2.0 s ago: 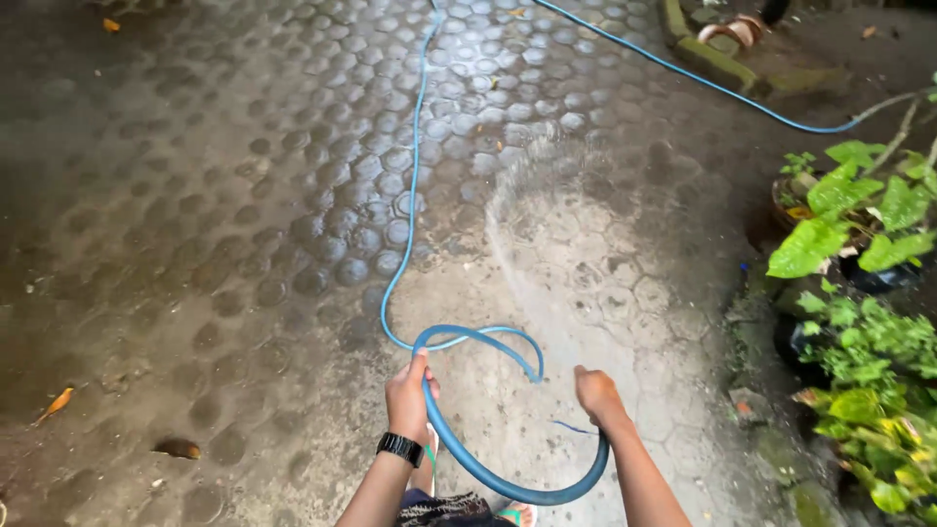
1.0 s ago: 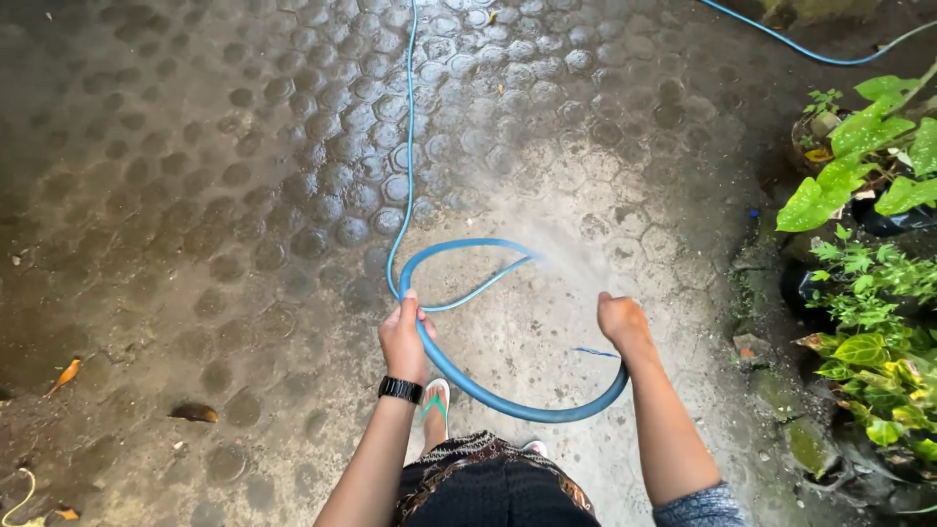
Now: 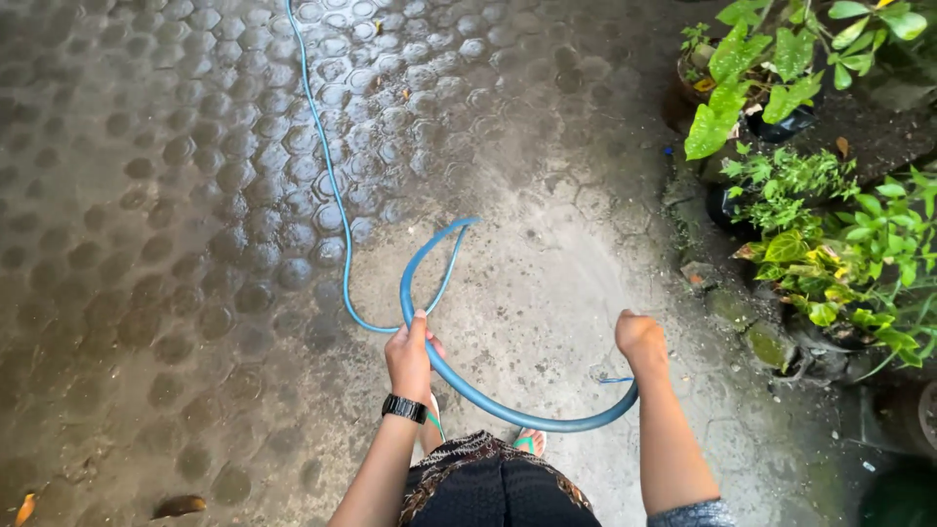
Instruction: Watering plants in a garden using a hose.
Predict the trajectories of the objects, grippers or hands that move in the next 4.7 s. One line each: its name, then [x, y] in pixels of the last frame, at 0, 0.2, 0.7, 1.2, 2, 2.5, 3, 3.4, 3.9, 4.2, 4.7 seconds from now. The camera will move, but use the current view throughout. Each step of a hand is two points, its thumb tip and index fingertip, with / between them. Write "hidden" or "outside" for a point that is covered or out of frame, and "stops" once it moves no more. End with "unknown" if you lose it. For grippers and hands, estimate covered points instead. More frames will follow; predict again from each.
blue garden hose: [512, 417] [500, 419] [462, 403] [477, 396] [479, 333] [463, 288] [486, 289] [492, 291] [486, 256] [492, 249] [523, 230]
left hand: [419, 311]/[427, 335] [413, 306]/[421, 330] [372, 301]/[382, 324] [404, 278]/[408, 302] [482, 206]/[474, 225] [503, 178]/[489, 193] [527, 180]/[513, 196] [557, 187]/[540, 201] [566, 164]/[548, 181] [570, 158]/[551, 174] [598, 131]/[581, 147]
right hand: [620, 308]/[629, 326] [608, 305]/[619, 322] [574, 279]/[582, 299] [605, 329]/[604, 348] [652, 379]/[637, 397] [627, 375]/[613, 388] [670, 372]/[652, 387] [654, 377]/[635, 395] [643, 318]/[628, 341] [650, 306]/[636, 329] [683, 256]/[668, 282]

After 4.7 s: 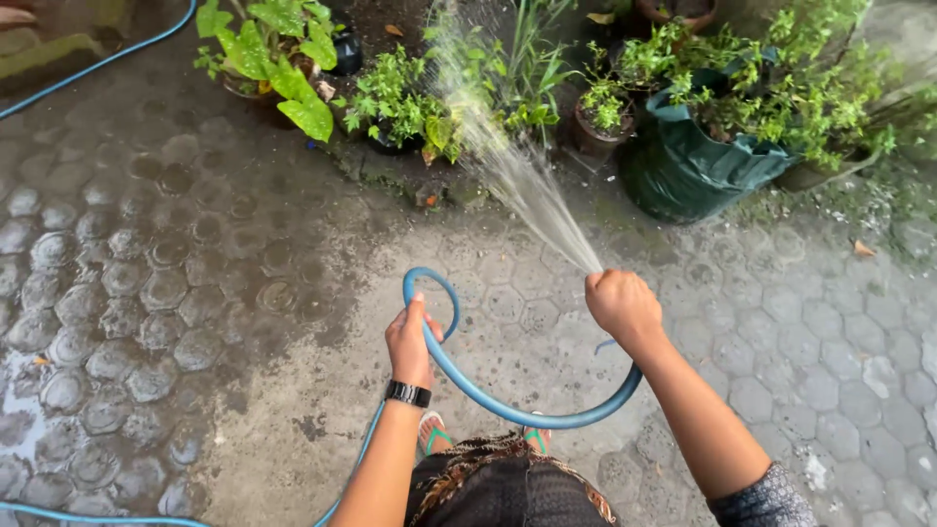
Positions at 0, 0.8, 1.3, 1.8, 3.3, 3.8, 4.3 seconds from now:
blue garden hose: [520, 417] [515, 320] [522, 307] [532, 332] [548, 330] [537, 336] [544, 336]
left hand: [415, 294]/[425, 318] [401, 230]/[411, 251] [469, 180]/[466, 202] [526, 187]/[515, 209] [553, 179]/[540, 201] stops
right hand: [598, 271]/[604, 288] [615, 176]/[627, 195] [714, 216]/[724, 241] [777, 281]/[786, 315] [841, 304]/[843, 344] [802, 300]/[800, 333] [797, 309]/[792, 342]

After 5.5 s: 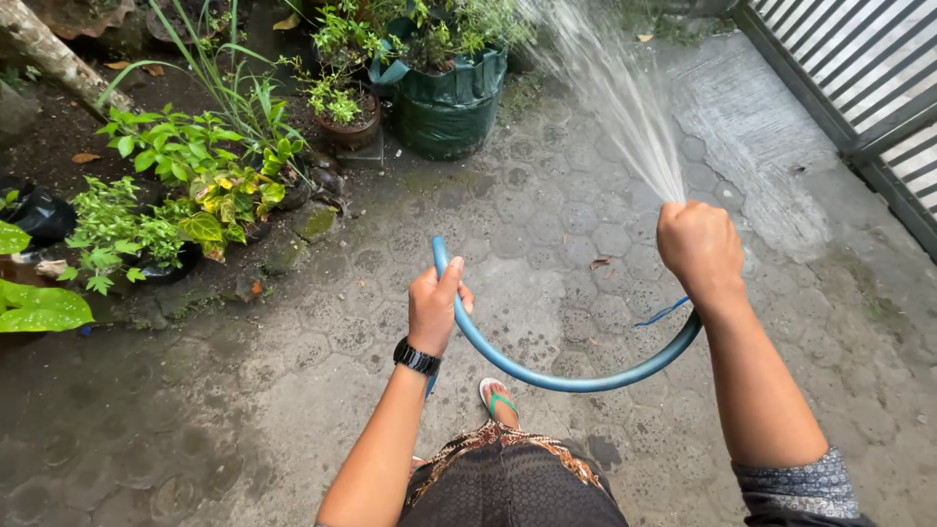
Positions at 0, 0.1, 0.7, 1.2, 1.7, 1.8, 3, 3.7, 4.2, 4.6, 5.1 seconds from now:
blue garden hose: [556, 384] [556, 386] [558, 386] [556, 399] [561, 398] [558, 397] [490, 403] [439, 260] [430, 188] [442, 165] [444, 162]
left hand: [458, 260]/[460, 287] [460, 260]/[462, 288] [459, 263]/[460, 289] [463, 262]/[464, 287] [465, 268]/[466, 292] [462, 271]/[463, 296] [346, 325]/[358, 352] [311, 196]/[325, 217] [326, 149]/[341, 167] [347, 145]/[365, 160] [348, 137]/[361, 148]
right hand: [675, 206]/[679, 225] [669, 213]/[674, 231] [678, 205]/[682, 228] [663, 229]/[672, 251] [662, 241]/[672, 260] [668, 238]/[676, 259] [509, 238]/[519, 252] [431, 138]/[438, 156] [406, 80]/[414, 99] [403, 57]/[410, 77] [403, 67]/[411, 87]

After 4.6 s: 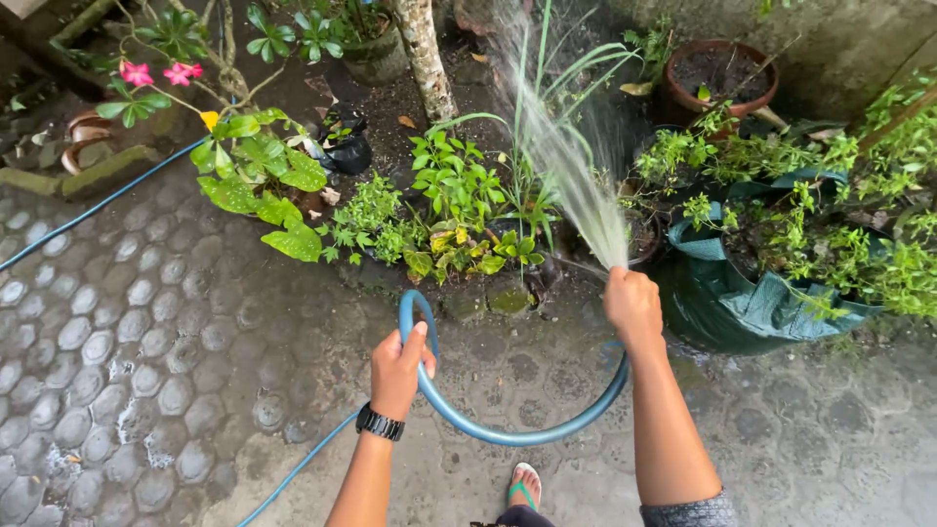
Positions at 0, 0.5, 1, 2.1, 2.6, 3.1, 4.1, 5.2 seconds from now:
blue garden hose: [498, 438] [512, 431] [517, 447] [464, 442] [506, 446] [494, 505] outside [365, 519]
left hand: [421, 327]/[424, 355] [432, 319]/[436, 339] [441, 330]/[443, 353] [383, 353]/[391, 330] [461, 346]/[457, 319] [499, 382]/[473, 356] [517, 454]/[509, 421] [474, 462]/[478, 429]
right hand: [624, 270]/[619, 287] [621, 272]/[617, 292] [594, 285]/[596, 305] [574, 315]/[582, 334] [654, 371]/[645, 401] outside outside outside

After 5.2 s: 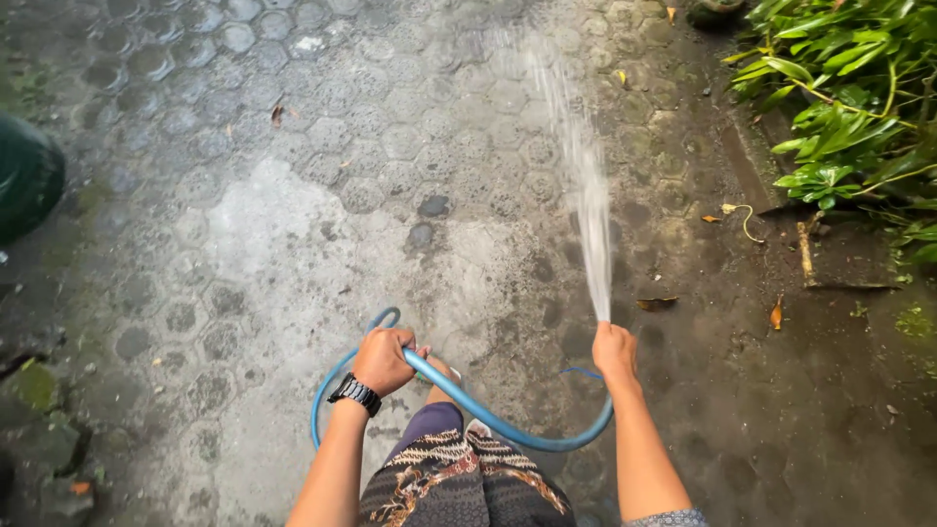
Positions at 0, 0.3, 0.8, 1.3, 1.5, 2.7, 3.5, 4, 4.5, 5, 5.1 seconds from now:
blue garden hose: [507, 430] [504, 440] [478, 447] [454, 464] [450, 469] [444, 468] [405, 430] [421, 523] outside outside outside
left hand: [430, 355]/[403, 362] [431, 365]/[408, 374] [414, 372]/[389, 381] [388, 385]/[362, 390] [392, 381]/[364, 384] [366, 394]/[338, 403] [303, 383]/[278, 396] [346, 437]/[322, 439] outside outside outside
right hand: [600, 323]/[600, 335] [597, 327]/[597, 338] [563, 356]/[567, 366] [608, 388]/[606, 393] [597, 391]/[593, 402] [549, 362]/[551, 373] [517, 358]/[527, 362] [545, 445]/[549, 460] outside outside outside

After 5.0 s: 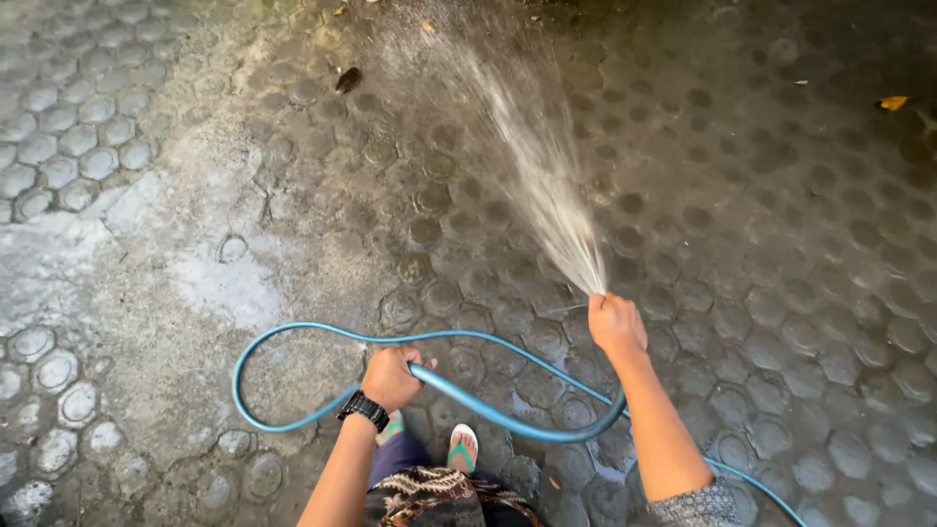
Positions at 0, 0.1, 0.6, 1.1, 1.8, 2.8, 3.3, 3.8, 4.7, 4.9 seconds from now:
blue garden hose: [512, 425] [503, 418] [450, 352] [532, 232] [604, 141] outside outside outside outside outside
left hand: [435, 367]/[410, 378] [425, 350]/[401, 363] [373, 273]/[353, 291] [460, 173]/[440, 185] [547, 74]/[530, 79] outside outside outside outside outside
right hand: [602, 293]/[602, 305] [604, 283]/[602, 295] [557, 199]/[555, 213] [638, 108]/[635, 132] [681, 63]/[682, 80] outside outside outside outside outside

